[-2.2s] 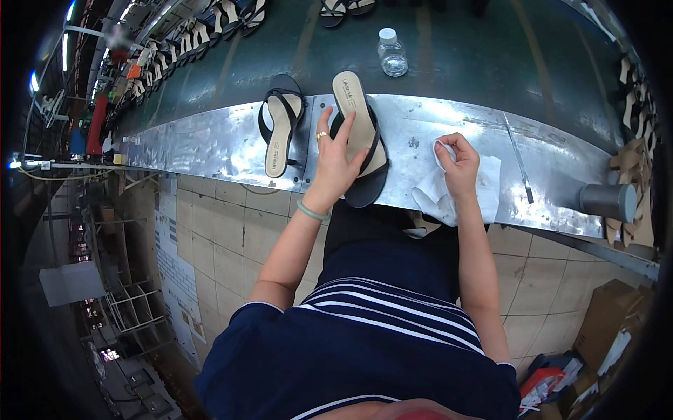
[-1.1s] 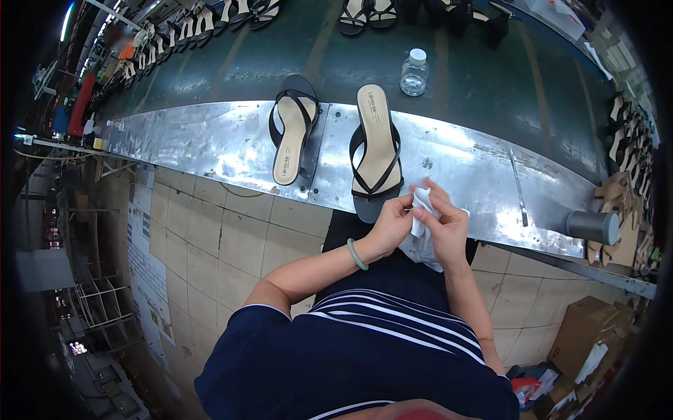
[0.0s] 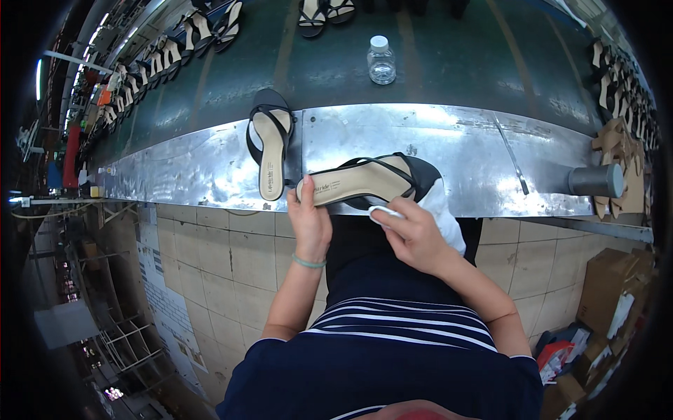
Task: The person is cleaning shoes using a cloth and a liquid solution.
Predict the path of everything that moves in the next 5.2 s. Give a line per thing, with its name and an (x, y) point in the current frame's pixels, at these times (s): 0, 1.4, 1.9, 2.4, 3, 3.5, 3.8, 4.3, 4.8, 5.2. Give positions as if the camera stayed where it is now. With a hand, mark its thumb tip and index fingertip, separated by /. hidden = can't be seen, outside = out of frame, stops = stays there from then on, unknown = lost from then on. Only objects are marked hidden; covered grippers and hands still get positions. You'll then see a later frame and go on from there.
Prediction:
white cleaning cloth: (440, 218) (439, 198) (441, 198) (442, 200) (441, 198) (440, 198) (426, 213) (430, 214) (416, 211) (417, 212)
left hand: (306, 178)/(307, 179) (358, 169)/(353, 175) (358, 169)/(354, 174) (359, 167)/(354, 173) (358, 167)/(353, 173) (358, 167)/(354, 173) (360, 166)/(355, 173) (359, 169)/(355, 174) (360, 169)/(366, 171) (360, 167)/(370, 170)
right hand: (390, 227)/(376, 212) (385, 176)/(376, 172) (388, 173)/(378, 169) (386, 175)/(376, 169) (384, 176)/(375, 171) (384, 178)/(376, 172) (387, 172)/(379, 166) (387, 173)/(380, 168) (406, 160)/(396, 153) (403, 159)/(397, 152)

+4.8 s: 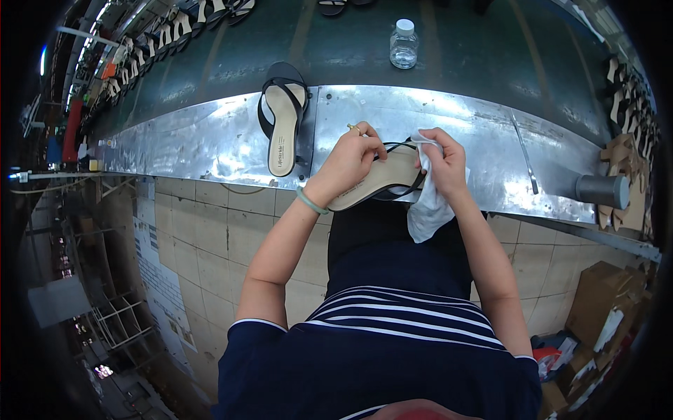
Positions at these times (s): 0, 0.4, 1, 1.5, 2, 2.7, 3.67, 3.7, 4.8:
black thong sandal with beige insole: (389, 173) (388, 174) (392, 170) (375, 150) (239, 124) (241, 111) outside stops
black thong sandal with beige insole: (282, 120) (282, 120) (282, 120) (282, 120) (282, 120) (279, 122) outside (280, 3) (280, 3)
white cleaning cloth: (428, 199) (429, 200) (431, 199) (471, 190) (469, 191) (470, 195) (470, 199) (468, 197) (472, 184)
small clear bottle with white cap: (404, 45) (404, 45) (404, 45) (404, 45) (404, 45) (404, 45) (404, 45) (404, 45) (422, 55)
left hand: (375, 151)/(381, 154) (375, 150)/(384, 154) (384, 170)/(377, 157) (337, 194)/(332, 141) (253, 151)/(232, 139) (258, 119)/(253, 117) outside (282, 0)/outside (427, 75)/(423, 43)
right hand: (422, 147)/(413, 139) (419, 145)/(413, 137) (421, 145)/(416, 135) (481, 126)/(479, 118) (481, 130)/(484, 120) (480, 133)/(483, 123) (483, 144)/(485, 135) (483, 144)/(485, 135) (478, 128)/(477, 113)

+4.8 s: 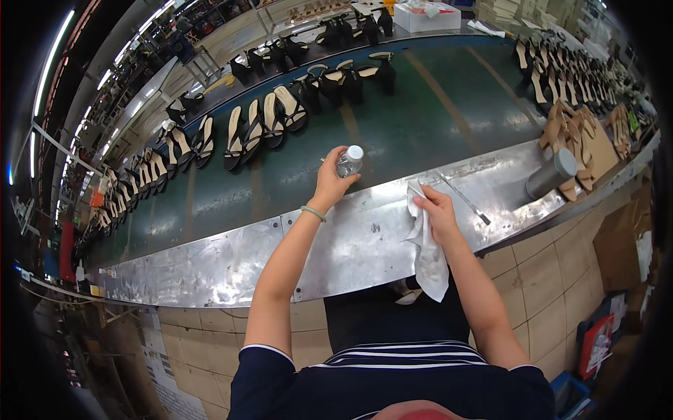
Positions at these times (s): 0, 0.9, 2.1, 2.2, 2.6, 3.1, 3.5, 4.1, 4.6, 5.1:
white cleaning cloth: (427, 247) (427, 249) (469, 251) (470, 248) (463, 252) (445, 256) (401, 271) stops
small clear bottle with white cap: (349, 162) (439, 177) (498, 169) stops
black ankle-strap block-heel sandal: (379, 73) (379, 73) (379, 73) (381, 73) (409, 87) (332, 224) (311, 256) stops
left hand: (359, 176)/(348, 150) (420, 166)/(437, 156) (393, 99)/(367, 91) (395, 97)/(372, 89) (411, 114)/(400, 108) (357, 250)/(342, 246) (354, 267)/(338, 266) stops
right hand: (413, 200)/(409, 188) (442, 204)/(448, 181) (443, 230)/(442, 217) (440, 232)/(441, 220) (443, 227)/(442, 218) (431, 226)/(431, 222) (359, 268)/(359, 261) (352, 257)/(352, 253) (352, 263)/(351, 259) (352, 271)/(352, 267)

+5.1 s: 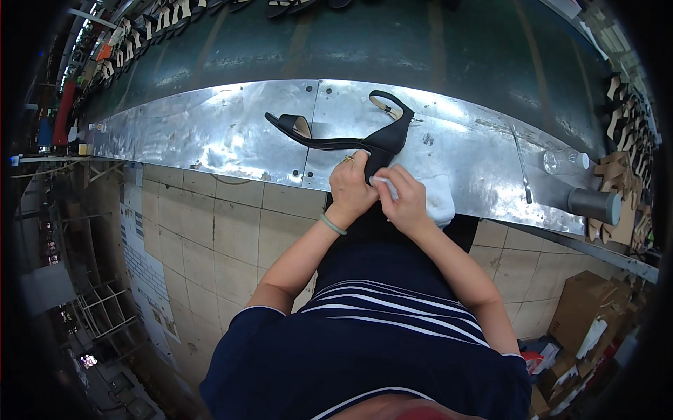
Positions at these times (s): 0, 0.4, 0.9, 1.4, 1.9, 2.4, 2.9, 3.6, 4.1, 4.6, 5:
white cleaning cloth: (436, 197) (418, 194) (436, 187) (433, 199) (437, 199) (422, 200) (420, 200) (431, 202) (434, 206) (427, 209) (428, 213)
black ankle-strap block-heel sandal: (355, 141) (353, 139) (353, 139) (354, 138) (354, 136) (353, 119) (354, 111) (328, 66) (301, 75) (295, 83) (291, 82)
left hand: (381, 171)/(366, 162) (382, 169)/(365, 162) (383, 168)/(365, 160) (384, 168)/(365, 159) (383, 166)/(364, 158) (361, 149)/(336, 149) (357, 138)/(330, 140) (280, 84)/(313, 98) (254, 94)/(283, 103) (244, 100)/(270, 105) (250, 104)/(282, 110)
right hand: (383, 176)/(386, 171) (403, 144)/(406, 143) (396, 135)/(400, 133) (404, 126)/(406, 125) (429, 133)/(428, 131) (399, 130)/(400, 124) (397, 121)/(398, 116) (417, 122)/(414, 118) (430, 133)/(426, 129) (425, 142)/(420, 141) (430, 151)/(425, 151)

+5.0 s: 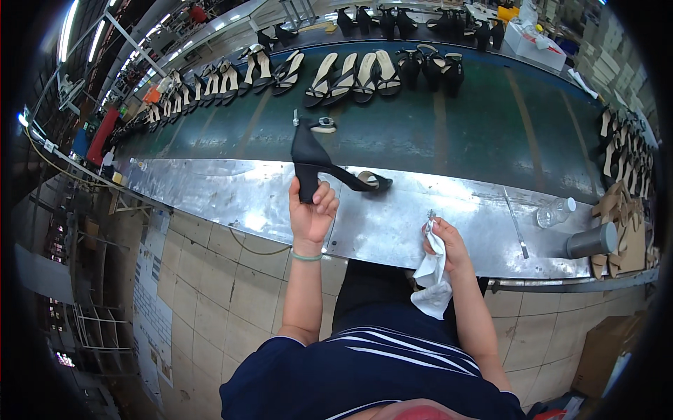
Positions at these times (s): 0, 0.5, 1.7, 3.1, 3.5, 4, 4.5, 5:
white cleaning cloth: (432, 275) (431, 275) (483, 276) (482, 276) (462, 274) (435, 253) (426, 236) (422, 240)
black ankle-strap block-heel sandal: (326, 165) (390, 202) (359, 203) (375, 223) (372, 222) (365, 226) stops
left hand: (293, 178)/(317, 186) (395, 238)/(388, 216) (365, 254)/(362, 233) (345, 261)/(358, 236) (297, 230)/(301, 204) (404, 211)/(387, 190) (401, 210)/(397, 198) (400, 210)/(398, 199)
right hand: (433, 223)/(429, 224) (435, 225)/(430, 225) (500, 238)/(495, 239) (497, 235)/(491, 236) (452, 235)/(453, 233) (414, 203)/(416, 202) (397, 191)/(399, 189) (395, 189)/(397, 186)

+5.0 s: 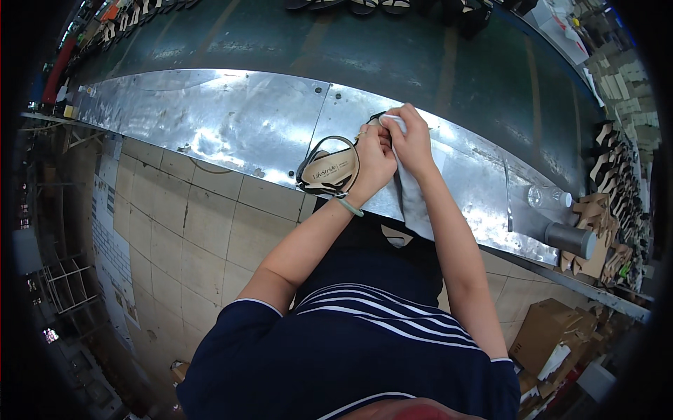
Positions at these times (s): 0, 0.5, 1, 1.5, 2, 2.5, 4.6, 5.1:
white cleaning cloth: (411, 189) (413, 194) (414, 200) (418, 215) (412, 204) (411, 207) (410, 196) (413, 203)
right hand: (389, 123)/(390, 120) (391, 129)/(392, 127) (393, 133)/(395, 131) (399, 150)/(403, 147) (399, 132)/(403, 131) (409, 137)/(409, 137) (399, 129)/(401, 127) (399, 141)/(399, 141)

